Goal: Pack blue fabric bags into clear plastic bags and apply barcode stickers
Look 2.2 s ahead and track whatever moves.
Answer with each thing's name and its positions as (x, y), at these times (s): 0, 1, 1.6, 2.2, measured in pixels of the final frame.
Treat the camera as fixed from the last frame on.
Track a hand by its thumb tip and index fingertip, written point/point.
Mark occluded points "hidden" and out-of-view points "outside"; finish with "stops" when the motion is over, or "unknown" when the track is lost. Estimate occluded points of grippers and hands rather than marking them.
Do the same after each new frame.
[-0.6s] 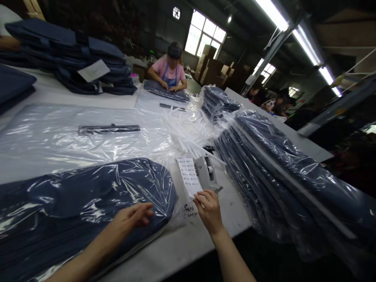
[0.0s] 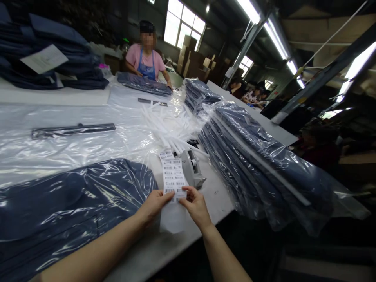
sheet of barcode stickers: (173, 186) (174, 173) (151, 174) (151, 174)
small barcode sticker: hidden (181, 186) (126, 186) outside
left hand: (177, 191)/(179, 193) (175, 178)/(178, 178) (109, 238)/(115, 229) outside
right hand: (180, 198)/(183, 188) (185, 187)/(184, 189) (127, 188)/(136, 177) (10, 232)/(13, 219)

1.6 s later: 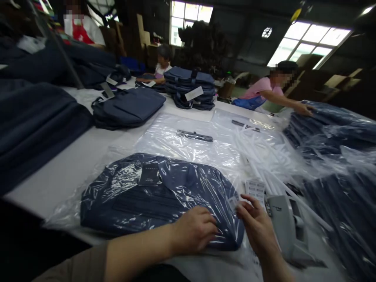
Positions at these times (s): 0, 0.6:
small barcode sticker: (234, 202) (166, 184)
left hand: (216, 237)/(218, 232) (157, 195)/(162, 179)
right hand: (239, 205)/(241, 198) (169, 184)/(171, 177)

